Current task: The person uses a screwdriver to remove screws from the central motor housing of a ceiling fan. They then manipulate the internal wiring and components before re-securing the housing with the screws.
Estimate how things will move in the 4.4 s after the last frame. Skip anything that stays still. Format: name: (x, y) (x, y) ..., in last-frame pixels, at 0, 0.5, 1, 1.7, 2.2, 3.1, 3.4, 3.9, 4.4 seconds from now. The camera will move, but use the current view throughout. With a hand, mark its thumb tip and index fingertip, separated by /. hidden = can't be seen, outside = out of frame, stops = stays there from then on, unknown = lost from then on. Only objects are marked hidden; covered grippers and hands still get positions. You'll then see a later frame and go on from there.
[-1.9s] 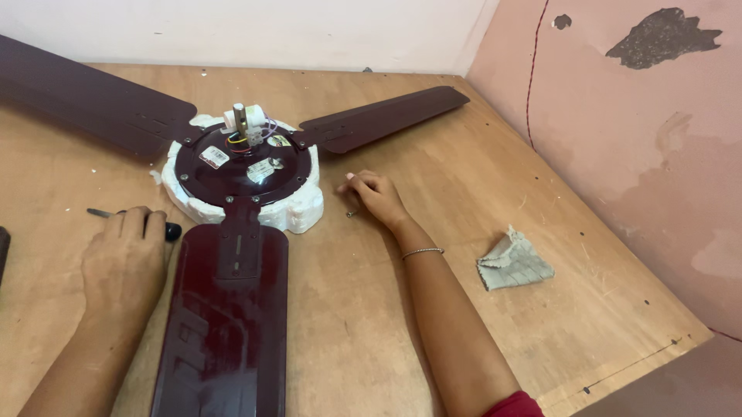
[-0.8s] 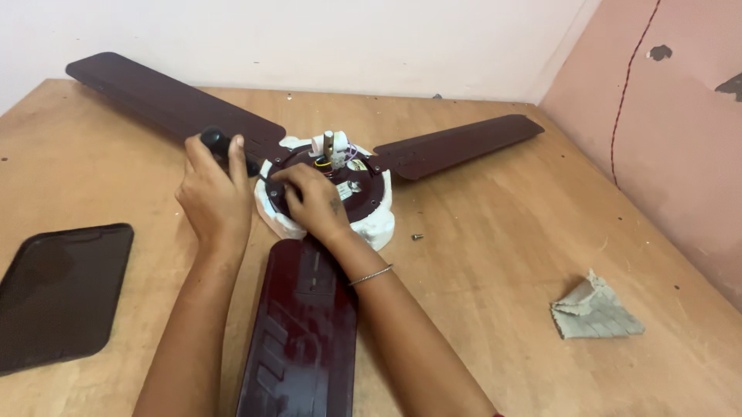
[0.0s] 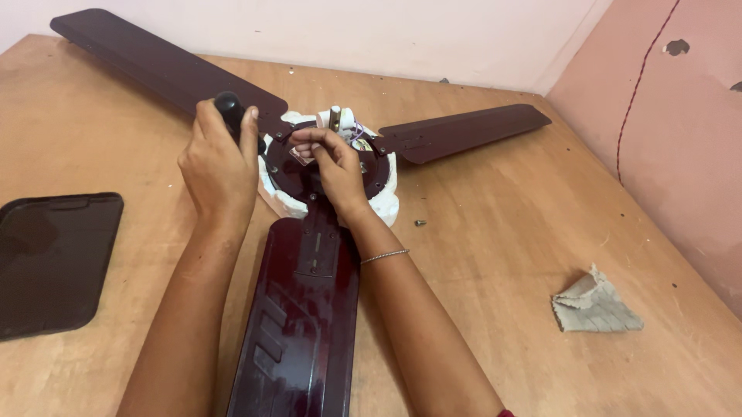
black-handled screwdriver: (245, 130) (246, 131) (258, 130) (261, 135) (277, 134) (277, 120) hidden hidden hidden
left hand: (253, 109)/(223, 107) (258, 112)/(228, 114) (279, 117)/(238, 114) (267, 115)/(255, 59) (288, 117)/(292, 96) (287, 98)/(269, 80) (289, 104)/(275, 94) (277, 137)/(264, 132) (263, 140)/(272, 137)
right hand: (313, 144)/(297, 136) (323, 139)/(304, 130) (288, 162)/(286, 139) (270, 160)/(272, 137) (272, 159)/(279, 138) (275, 158)/(279, 133) (275, 160)/(278, 136) (272, 162)/(279, 148) (282, 154)/(281, 146)

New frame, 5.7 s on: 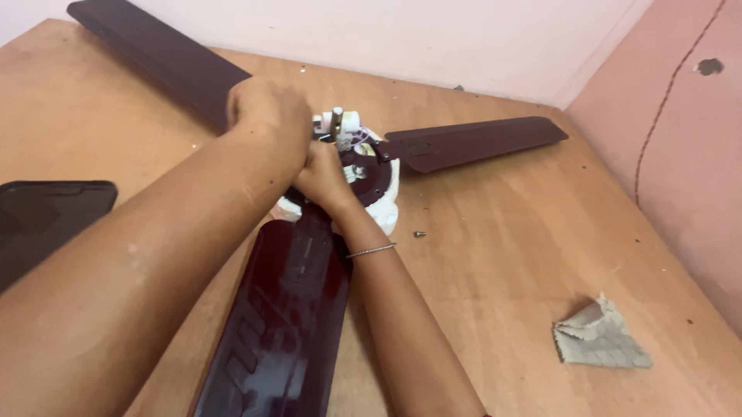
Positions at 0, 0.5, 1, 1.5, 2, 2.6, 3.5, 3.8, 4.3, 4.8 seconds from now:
black-handled screwdriver: hidden (245, 150) hidden hidden hidden hidden (176, 200) (187, 225) stops
green tester screwdriver: (209, 247) (209, 247) (209, 247) (209, 247) (209, 247) (209, 247) (209, 247) (218, 226) (239, 192) (264, 152)
left hand: (281, 139)/(272, 130) (250, 161)/(231, 169) (245, 145)/(241, 143) (258, 147)/(256, 145) (261, 153)/(260, 153) (285, 163)/(269, 151) (215, 213)/(187, 207) (213, 221)/(208, 225) (260, 120)/(245, 109) (267, 123)/(247, 115)
right hand: (282, 163)/(286, 154) (278, 166)/(269, 142) (296, 154)/(276, 136) (287, 167)/(276, 133) (285, 159)/(282, 134) (301, 151)/(299, 113) (289, 164)/(265, 153) (293, 152)/(265, 136) stops

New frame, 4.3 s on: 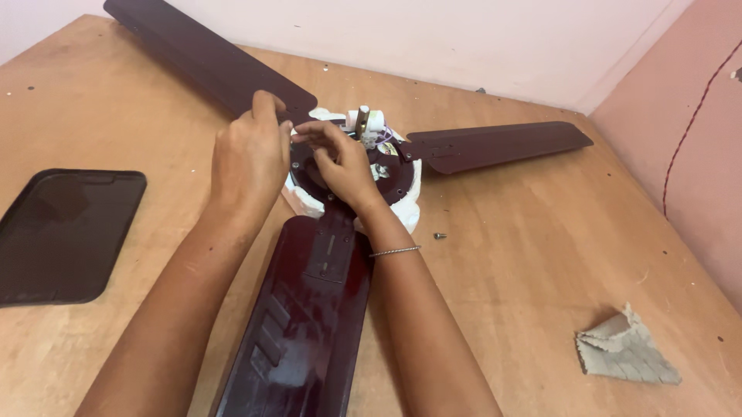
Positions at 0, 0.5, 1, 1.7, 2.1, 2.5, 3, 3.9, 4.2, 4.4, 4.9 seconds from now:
green tester screwdriver: (266, 190) (293, 153) (290, 154) (299, 139) hidden hidden hidden hidden hidden hidden hidden
left hand: (289, 120)/(275, 109) (295, 123)/(276, 115) (295, 126)/(274, 120) (295, 133)/(295, 126) (294, 123)/(281, 122) (298, 129)/(291, 131) (303, 119)/(302, 120) (279, 151)/(280, 147) (278, 148)/(268, 150) (276, 146)/(265, 137) (285, 156)/(287, 152)
right hand: (320, 149)/(300, 129) (318, 153)/(296, 133) (315, 156)/(297, 134) (294, 156)/(297, 139) (296, 158)/(298, 145) (298, 156)/(302, 145) (309, 159)/(314, 154) (305, 163)/(299, 147) (312, 159)/(307, 155) (315, 157)/(300, 147) (323, 147)/(307, 120)

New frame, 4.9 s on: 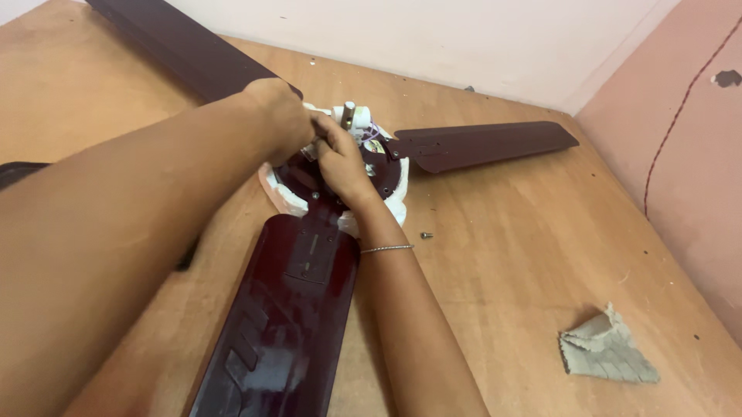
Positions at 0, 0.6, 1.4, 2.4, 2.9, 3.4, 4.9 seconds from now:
black-handled screwdriver: (191, 246) (191, 246) (191, 246) (245, 107) (272, 112) stops
left hand: (273, 151)/(275, 146) (231, 142)/(225, 144) (157, 232)/(212, 218) (236, 84)/(202, 68) (269, 101)/(234, 77) (268, 97)/(229, 79) (278, 106)/(253, 73)
right hand: (313, 142)/(297, 113) (298, 150)/(278, 125) (296, 156)/(278, 147) (315, 150)/(287, 124) (309, 141)/(291, 117) (311, 149)/(287, 126) (274, 159)/(279, 134)

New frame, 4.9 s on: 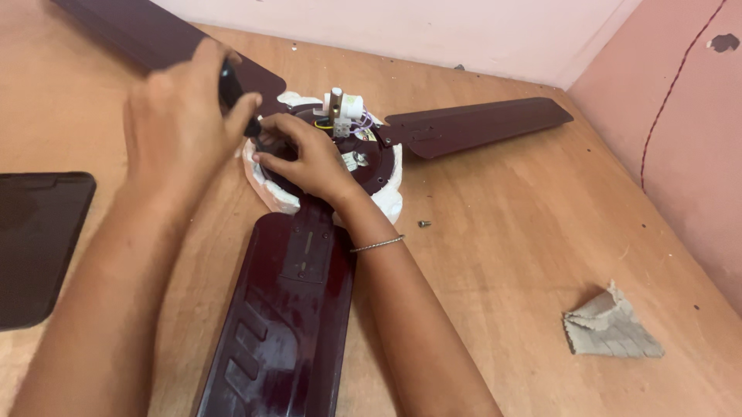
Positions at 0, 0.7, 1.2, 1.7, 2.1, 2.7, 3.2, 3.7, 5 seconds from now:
black-handled screwdriver: (241, 110) hidden hidden hidden (262, 127) (268, 117) (265, 112) (262, 106) (260, 107)
left hand: (257, 100)/(227, 65) (265, 98)/(255, 95) (280, 95)/(273, 99) (218, 98)/(229, 104) (260, 94)/(244, 77) (275, 83)/(270, 72) (290, 90)/(293, 71) (268, 67)/(237, 52) (270, 83)/(267, 57)
right hand: (259, 157)/(263, 130) (266, 145)/(270, 130) (270, 140)/(271, 129) (277, 150)/(285, 144) (266, 143)/(267, 133) (272, 145)/(275, 126) (270, 138)/(279, 118) (258, 139)/(271, 127) (258, 138)/(266, 125)

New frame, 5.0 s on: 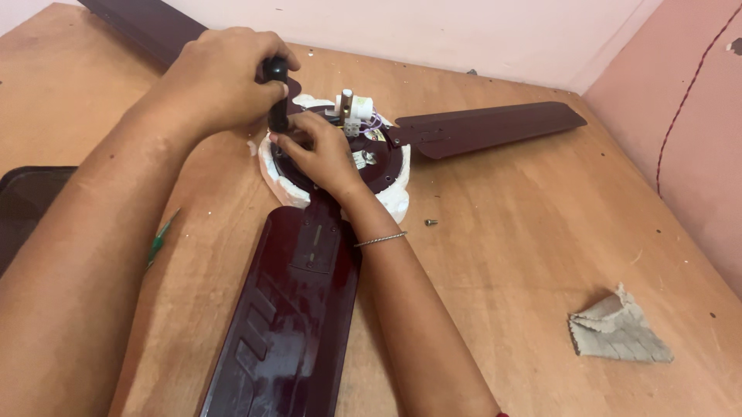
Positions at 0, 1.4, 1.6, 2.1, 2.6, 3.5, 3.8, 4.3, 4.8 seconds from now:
black-handled screwdriver: (277, 110) (291, 109) (289, 113) (284, 119) (257, 110) (205, 185) (204, 188) (202, 189) (196, 195)
left hand: (286, 88)/(284, 64) (304, 110)/(309, 62) (292, 103)/(292, 66) (281, 119)/(294, 82) (261, 77)/(218, 78) (182, 153)/(162, 166) (191, 157)/(166, 161) stops
right hand: (274, 140)/(281, 127) (285, 149)/(293, 124) (280, 148)/(292, 126) (281, 152)/(291, 129) (271, 166)/(280, 150) (278, 159)/(279, 151) (283, 157)/(271, 147) (286, 144)/(277, 135) (387, 140)/(368, 139)

